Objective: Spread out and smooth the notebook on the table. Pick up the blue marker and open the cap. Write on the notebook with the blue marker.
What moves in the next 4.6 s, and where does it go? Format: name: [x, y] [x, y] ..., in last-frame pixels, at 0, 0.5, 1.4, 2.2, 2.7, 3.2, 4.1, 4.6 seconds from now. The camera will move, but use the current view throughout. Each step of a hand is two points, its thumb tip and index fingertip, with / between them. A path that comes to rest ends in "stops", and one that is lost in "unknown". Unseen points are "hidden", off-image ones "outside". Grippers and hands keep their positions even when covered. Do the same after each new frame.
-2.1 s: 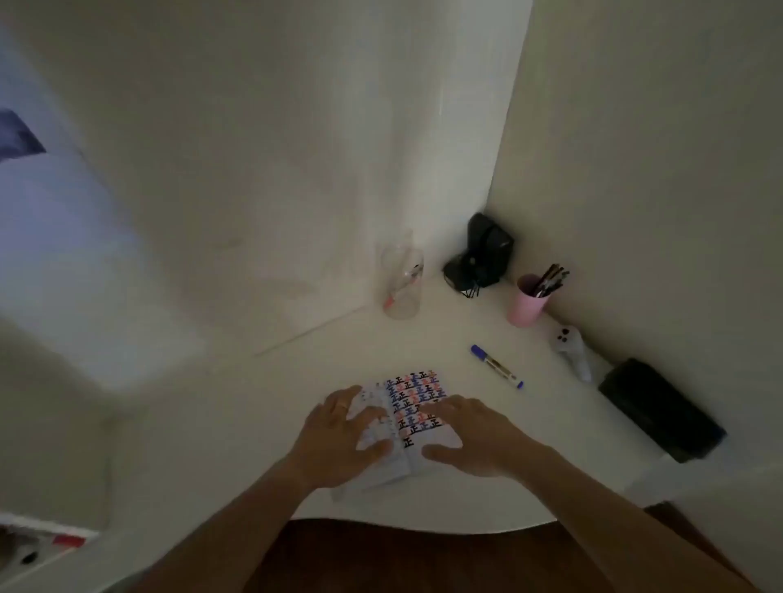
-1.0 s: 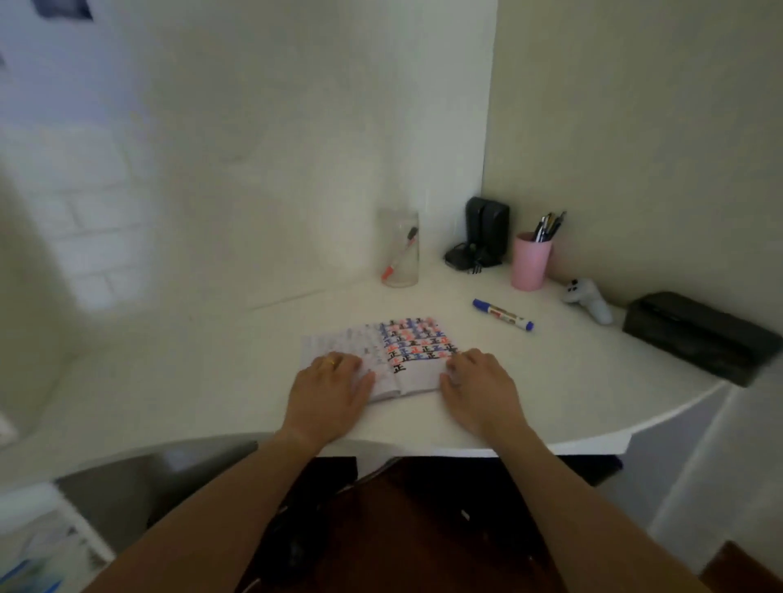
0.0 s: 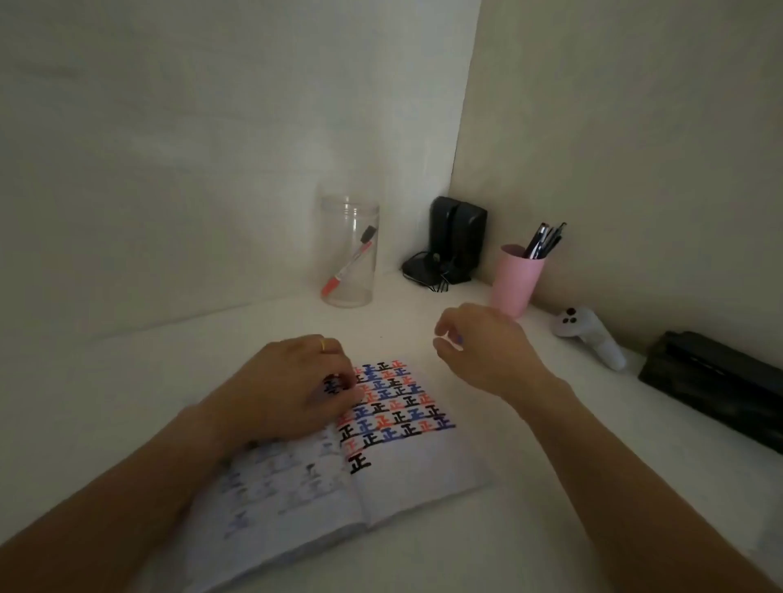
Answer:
blue marker with white barrel: [469, 357] [445, 358] [396, 352] [406, 335] [438, 321] [440, 405] stops
blue marker cap: [441, 343] [421, 348] hidden [369, 365] [328, 354] [346, 406] stops
left hand: [366, 387]/[357, 382] [363, 395]/[360, 385] [377, 374]/[370, 342] [374, 345]/[354, 389] [340, 356]/[324, 365] [357, 420]/[352, 407] [356, 421]/[353, 412] [355, 422]/[353, 414]
right hand: [434, 336]/[436, 328] [427, 356]/[419, 322] [373, 371]/[363, 366] [392, 332]/[391, 362] [412, 327]/[406, 333] [391, 431]/[389, 429] [388, 440]/[388, 438] [392, 432]/[390, 435]

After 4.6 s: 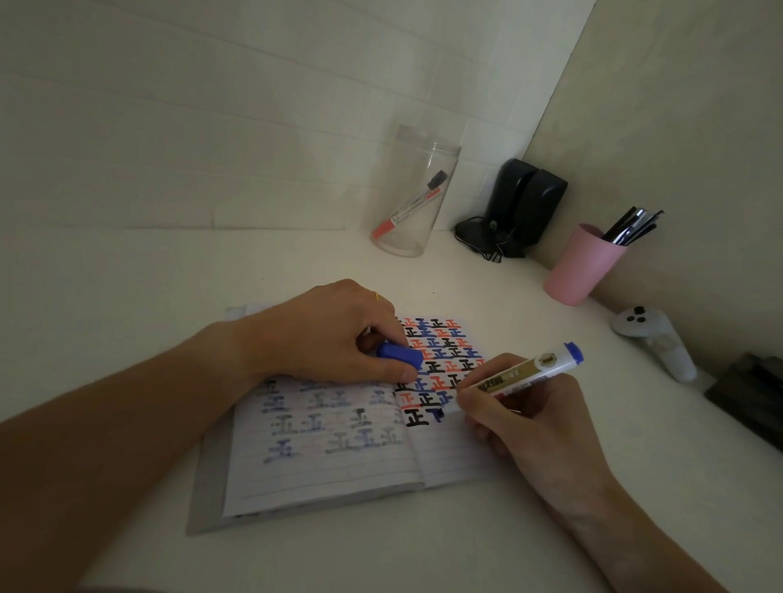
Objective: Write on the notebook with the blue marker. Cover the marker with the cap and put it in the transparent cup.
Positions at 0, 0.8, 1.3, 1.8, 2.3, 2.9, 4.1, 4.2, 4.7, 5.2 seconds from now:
blue marker with white barrel: [514, 380] [512, 381] [557, 334] [488, 289] [471, 293] [470, 293] [490, 87] [482, 60] [412, 175] [404, 204]
blue marker cap: [401, 355] [398, 354] [402, 354] [372, 280] [384, 287] [409, 304] [438, 115] [438, 83] [397, 202] [414, 233]
left hand: [419, 372]/[413, 363] [420, 371]/[413, 364] [421, 368]/[405, 362] [384, 279]/[379, 280] [391, 287]/[399, 276] [430, 288]/[405, 330] [342, 240]/[321, 257] [341, 240]/[320, 254] [342, 240]/[321, 255] [358, 253]/[338, 257]
right hand: [459, 391]/[461, 394] [458, 397]/[462, 399] [503, 334]/[497, 340] [485, 279]/[473, 273] [473, 289]/[466, 283] [487, 288]/[461, 283] [498, 90]/[547, 63] [487, 66]/[532, 35] [436, 127]/[430, 126] [459, 144]/[452, 143]

